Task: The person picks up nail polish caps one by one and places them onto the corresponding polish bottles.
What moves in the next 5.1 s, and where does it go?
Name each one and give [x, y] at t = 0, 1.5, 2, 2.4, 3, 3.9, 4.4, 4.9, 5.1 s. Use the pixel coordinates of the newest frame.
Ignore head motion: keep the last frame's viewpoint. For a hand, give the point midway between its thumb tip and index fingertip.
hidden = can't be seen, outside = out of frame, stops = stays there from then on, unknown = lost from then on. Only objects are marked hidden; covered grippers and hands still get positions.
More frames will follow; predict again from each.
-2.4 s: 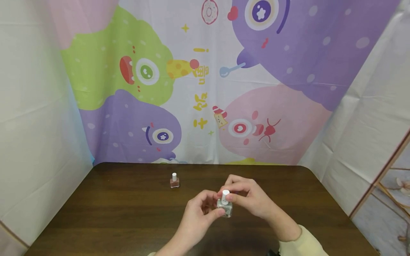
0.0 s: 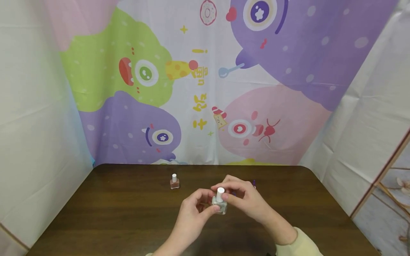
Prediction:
square grey nail polish bottle: [220, 206] [219, 203] [219, 202] [219, 200] [215, 195] [195, 184] [177, 176] [163, 174] [160, 175]
short white cap of the grey polish: [220, 193] [221, 192] [221, 191] [220, 189] [215, 186] [194, 175] [176, 169] [163, 167] [159, 168]
left hand: [216, 198] [217, 197] [216, 197] [217, 196] [212, 190] [193, 179] [176, 172] [163, 171] [159, 171]
right hand: [215, 190] [216, 189] [215, 189] [214, 187] [224, 176] [251, 159] [260, 157] [263, 159] [264, 160]

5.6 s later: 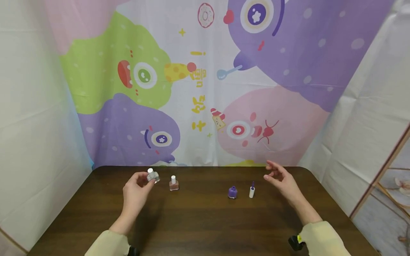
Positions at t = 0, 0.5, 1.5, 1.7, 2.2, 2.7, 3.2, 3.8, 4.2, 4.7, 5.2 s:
square grey nail polish bottle: [153, 178] [151, 181] [154, 191] stops
short white cap of the grey polish: [151, 171] [148, 175] [152, 182] stops
left hand: [152, 175] [150, 178] [152, 185] [153, 186] [153, 187] [153, 186] [157, 177] [184, 171] [200, 172] [215, 171] [222, 177]
right hand: [261, 167] [256, 176] [249, 186] [248, 187] [246, 189] stops

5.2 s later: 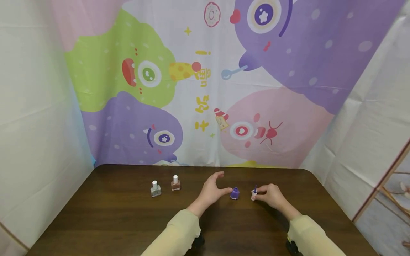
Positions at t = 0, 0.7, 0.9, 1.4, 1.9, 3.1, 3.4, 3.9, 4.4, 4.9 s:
round purple nail polish bottle: [235, 193] [235, 193] [235, 193] [235, 193] [235, 194] [224, 191] [222, 191] [220, 188] [214, 184] [209, 182]
long white cap with purple brush: [254, 194] [254, 195] [254, 194] [254, 194] [253, 194] [256, 189] [258, 185] [259, 179] [262, 174] [264, 170]
left hand: [225, 177] [229, 188] [231, 189] [231, 190] [231, 191] [220, 191] [219, 191] [216, 188] [210, 184] [206, 181]
right hand: [248, 192] [248, 192] [248, 192] [248, 192] [248, 191] [250, 186] [252, 184] [253, 178] [255, 174] [257, 170]

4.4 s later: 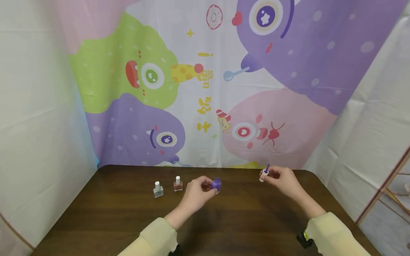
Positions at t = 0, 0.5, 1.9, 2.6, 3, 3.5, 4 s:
round purple nail polish bottle: [217, 185] [211, 183] [204, 185] [207, 188] [211, 193] [216, 200] [218, 201]
long white cap with purple brush: [264, 175] [266, 171] [263, 171] [255, 177] [248, 180] [244, 185] [243, 188]
left hand: [213, 185] [208, 182] [202, 185] [205, 187] [209, 192] [213, 198] [215, 200]
right hand: [257, 175] [259, 171] [259, 168] [251, 173] [244, 177] [238, 183] [238, 185]

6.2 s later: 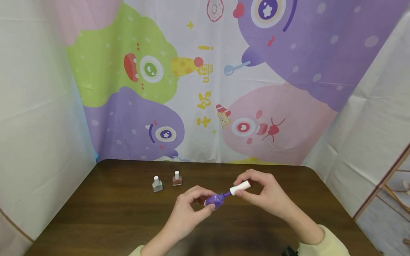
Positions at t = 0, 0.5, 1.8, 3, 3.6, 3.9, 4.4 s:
round purple nail polish bottle: [215, 201] [217, 202] [221, 204] [225, 204] [227, 205] stops
long white cap with purple brush: [240, 188] [238, 190] [236, 191] [237, 189] [231, 188] stops
left hand: [213, 197] [215, 198] [219, 200] [223, 201] stops
right hand: [232, 186] [230, 189] [228, 191] [232, 189] [225, 185] [224, 181] [224, 184]

